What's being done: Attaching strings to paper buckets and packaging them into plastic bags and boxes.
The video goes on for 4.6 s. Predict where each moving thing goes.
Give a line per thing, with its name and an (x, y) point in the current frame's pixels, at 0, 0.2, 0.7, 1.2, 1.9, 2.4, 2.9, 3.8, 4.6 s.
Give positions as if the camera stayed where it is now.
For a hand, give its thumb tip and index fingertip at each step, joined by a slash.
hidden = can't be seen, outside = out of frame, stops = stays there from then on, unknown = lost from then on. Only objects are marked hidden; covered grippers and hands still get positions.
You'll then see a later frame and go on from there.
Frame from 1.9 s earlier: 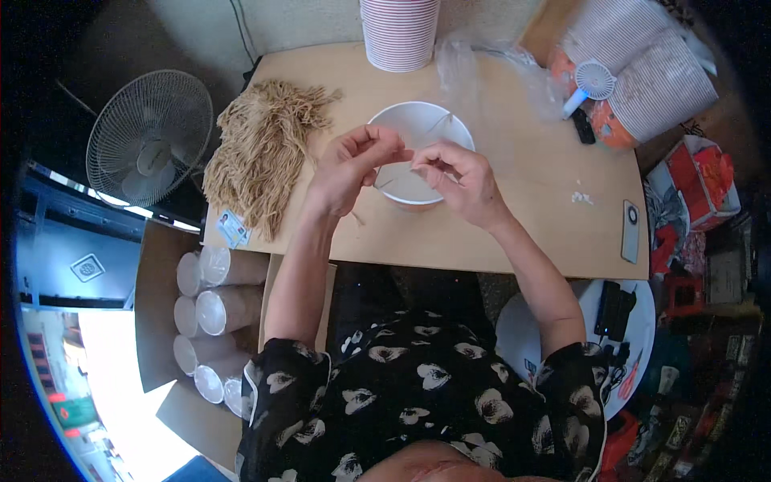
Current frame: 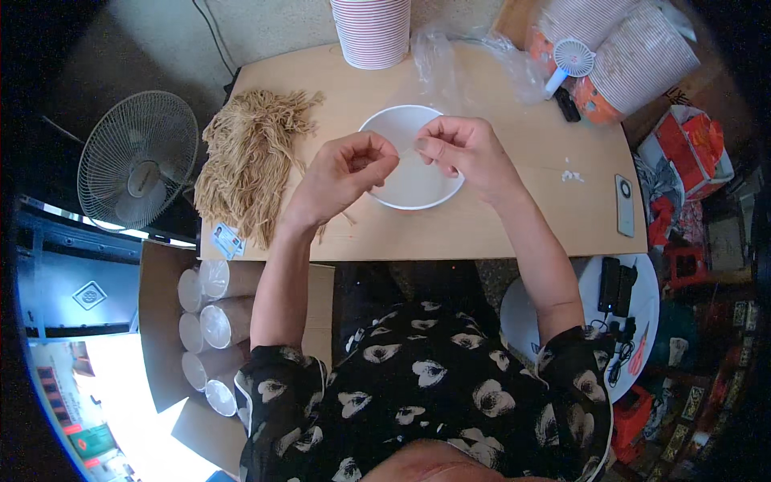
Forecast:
orange paper bucket with white inside: (408, 159) (414, 166) (413, 168) (414, 168) (408, 178) (408, 176) (399, 145) stops
right hand: (421, 142)/(417, 143) (426, 138)/(418, 149) (420, 144)/(413, 146) (419, 142)/(412, 144) (409, 152)/(407, 154) (417, 142)/(411, 135) (431, 157)/(430, 145) (415, 175)/(419, 172) (416, 169)/(415, 172)

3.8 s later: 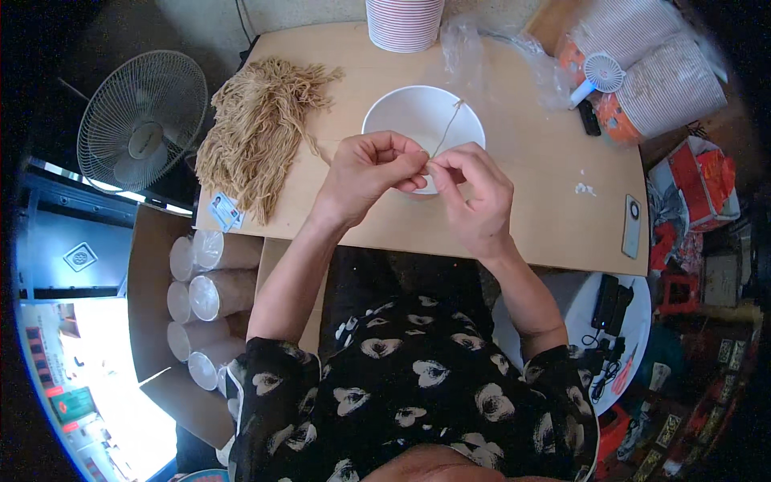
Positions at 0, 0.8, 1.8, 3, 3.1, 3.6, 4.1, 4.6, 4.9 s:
orange paper bucket with white inside: (423, 130) (423, 130) (423, 130) (423, 130) (423, 130) (423, 130) (423, 130) (424, 144) (431, 145)
tan string handle: (438, 143) (436, 145) (441, 144) (453, 127) (453, 127) (455, 127) (448, 136) (447, 139) (439, 153)
left hand: (419, 157)/(421, 157) (419, 157)/(421, 156) (419, 162)/(422, 158) (420, 166)/(421, 156) (419, 167)/(420, 157) (419, 175)/(420, 164) (422, 172)/(417, 168) (421, 175)/(419, 149) (427, 165)/(427, 160)
right hand: (436, 166)/(441, 163) (437, 159)/(435, 162) (446, 153)/(436, 154) (435, 164)/(439, 162) (435, 166)/(439, 163) (434, 169)/(433, 163) (439, 159)/(434, 158) (446, 149)/(445, 157) (443, 151)/(445, 150)

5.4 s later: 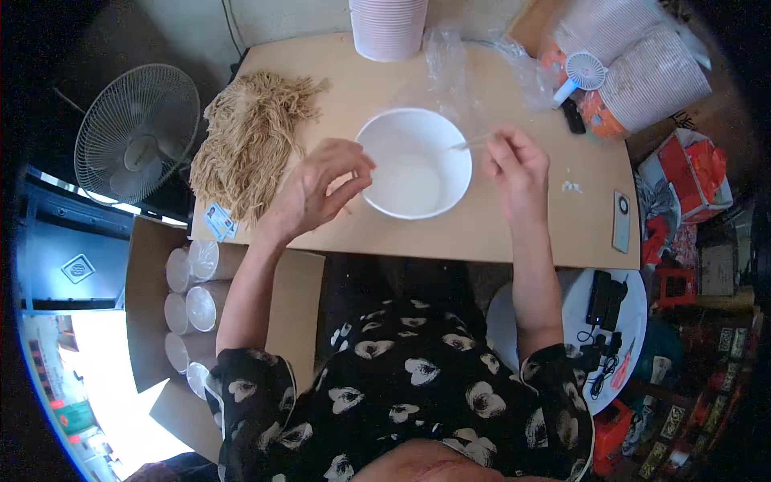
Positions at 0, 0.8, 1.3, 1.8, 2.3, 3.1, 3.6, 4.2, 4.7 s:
orange paper bucket with white inside: (413, 164) hidden outside outside outside outside stops
stack of nested paper buckets: (388, 28) (388, 28) (388, 28) outside (384, 26) (424, 50) stops
long clear plastic bag: (445, 75) (445, 75) (445, 75) (445, 75) (460, 94) (478, 205) (378, 314) (424, 434) (436, 427)
tan string handle: (472, 143) outside outside hidden hidden hidden hidden hidden hidden
left hand: (365, 183)/(362, 175) outside outside outside (339, 11)/(355, 13) (380, 181)/(384, 113) (228, 277)/(235, 276) outside outside/(426, 462)

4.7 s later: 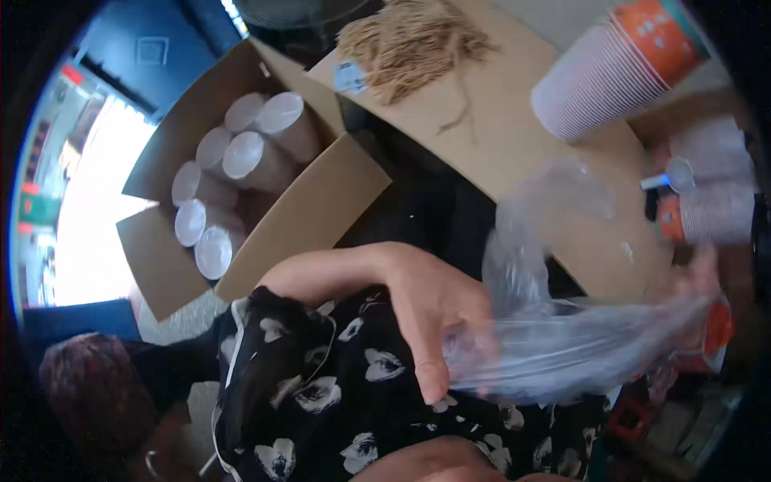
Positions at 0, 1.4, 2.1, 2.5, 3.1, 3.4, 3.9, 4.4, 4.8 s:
orange paper bucket with white inside: (663, 39) (663, 39) (663, 39) (663, 39) (638, 45) (624, 40) (625, 46) (610, 40) (632, 33)
stack of nested paper buckets: (602, 80) (602, 80) (602, 80) (602, 80) (602, 86) (584, 85) (602, 89) (582, 90) (601, 83)
long clear plastic bag: (536, 331) (588, 60) (590, 69) (581, 26) (607, 49) (596, 61) (608, 68) (584, 73) (582, 90)
right hand: (705, 295)/(690, 293) (676, 50)/(672, 47) (644, 110)/(642, 112) (598, 169)/(597, 172) (607, 117)/(628, 113) (584, 174)/(591, 154) (681, 86)/(679, 70) (597, 131)/(610, 115) (597, 129)/(616, 122)

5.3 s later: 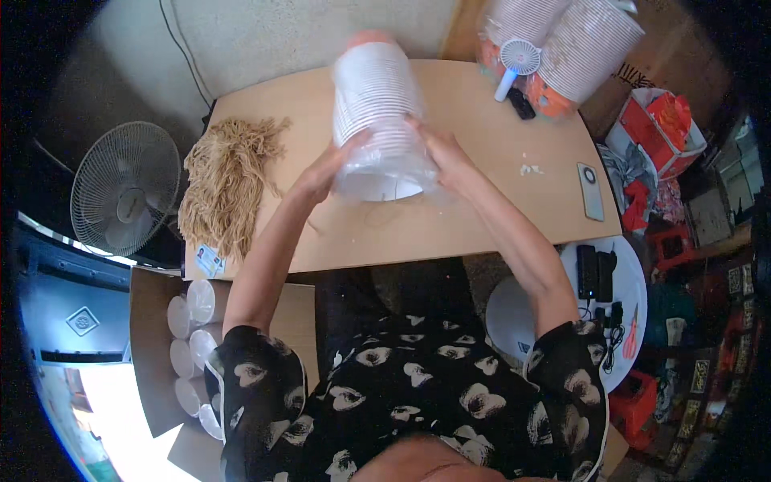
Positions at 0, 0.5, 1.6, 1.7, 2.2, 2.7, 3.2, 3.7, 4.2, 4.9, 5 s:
stack of nested paper buckets: (379, 114) (387, 125) (392, 148) (392, 148) (392, 158) (400, 151) (392, 143) (396, 147) (340, 119) (356, 144) (360, 147)
long clear plastic bag: (381, 133) (392, 145) (410, 264) (409, 257) (415, 222) (419, 209) (420, 203) (409, 199) (322, 221) (352, 240) (358, 243)
left hand: (366, 136)/(366, 132) (368, 184)/(361, 171) (341, 365)/(371, 344) (365, 373)/(394, 355) (333, 259)/(357, 240) (398, 201)/(441, 202) (426, 201)/(436, 200) (417, 210)/(432, 209) (337, 143)/(324, 167) (366, 179)/(359, 194) (373, 182)/(368, 196)
right hand: (410, 117)/(402, 128) (424, 203)/(436, 174) (519, 280)/(511, 256) (469, 255)/(449, 257) (426, 286)/(414, 285) (419, 324)/(419, 327) (522, 307)/(532, 282) (419, 253)/(426, 234) (424, 211)/(446, 171) (450, 285)/(446, 269) (467, 301)/(467, 287)

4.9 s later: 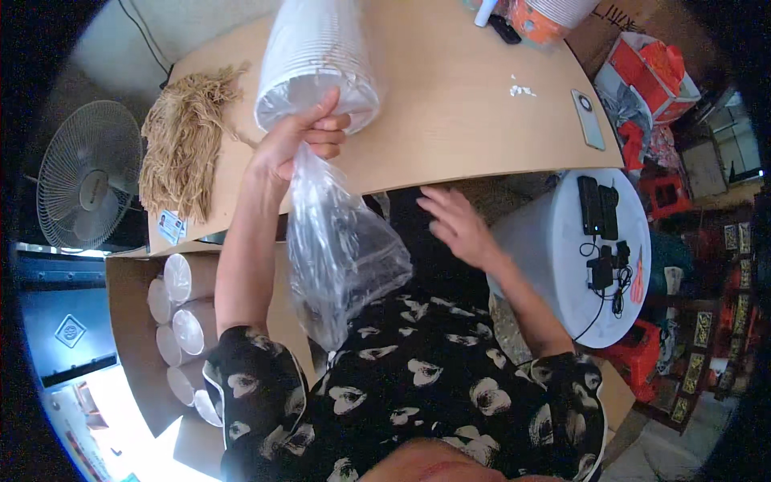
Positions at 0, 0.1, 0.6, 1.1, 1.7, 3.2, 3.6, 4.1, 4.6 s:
stack of nested paper buckets: (318, 60) (324, 63) (333, 59) (314, 64) (295, 87) (323, 103) (336, 99) (341, 98) (348, 104)
long clear plastic bag: (323, 175) (330, 178) (348, 159) (333, 138) (307, 153) (319, 138) (335, 136) (344, 134) (354, 141)
left hand: (330, 92)/(324, 111) (340, 95)/(335, 113) (383, 108)/(392, 127) (346, 120)/(364, 138) (323, 176)/(323, 176) (327, 208)/(318, 202) (336, 206)/(329, 201) (341, 204)/(341, 200) (354, 209)/(353, 206)
right hand: (442, 218)/(436, 200) (462, 239)/(461, 224) (343, 203)/(343, 196) (399, 235)/(385, 243) (413, 219)/(413, 233) (336, 206)/(348, 203) (354, 198)/(361, 196) (363, 211)/(349, 199) (377, 220)/(366, 208)

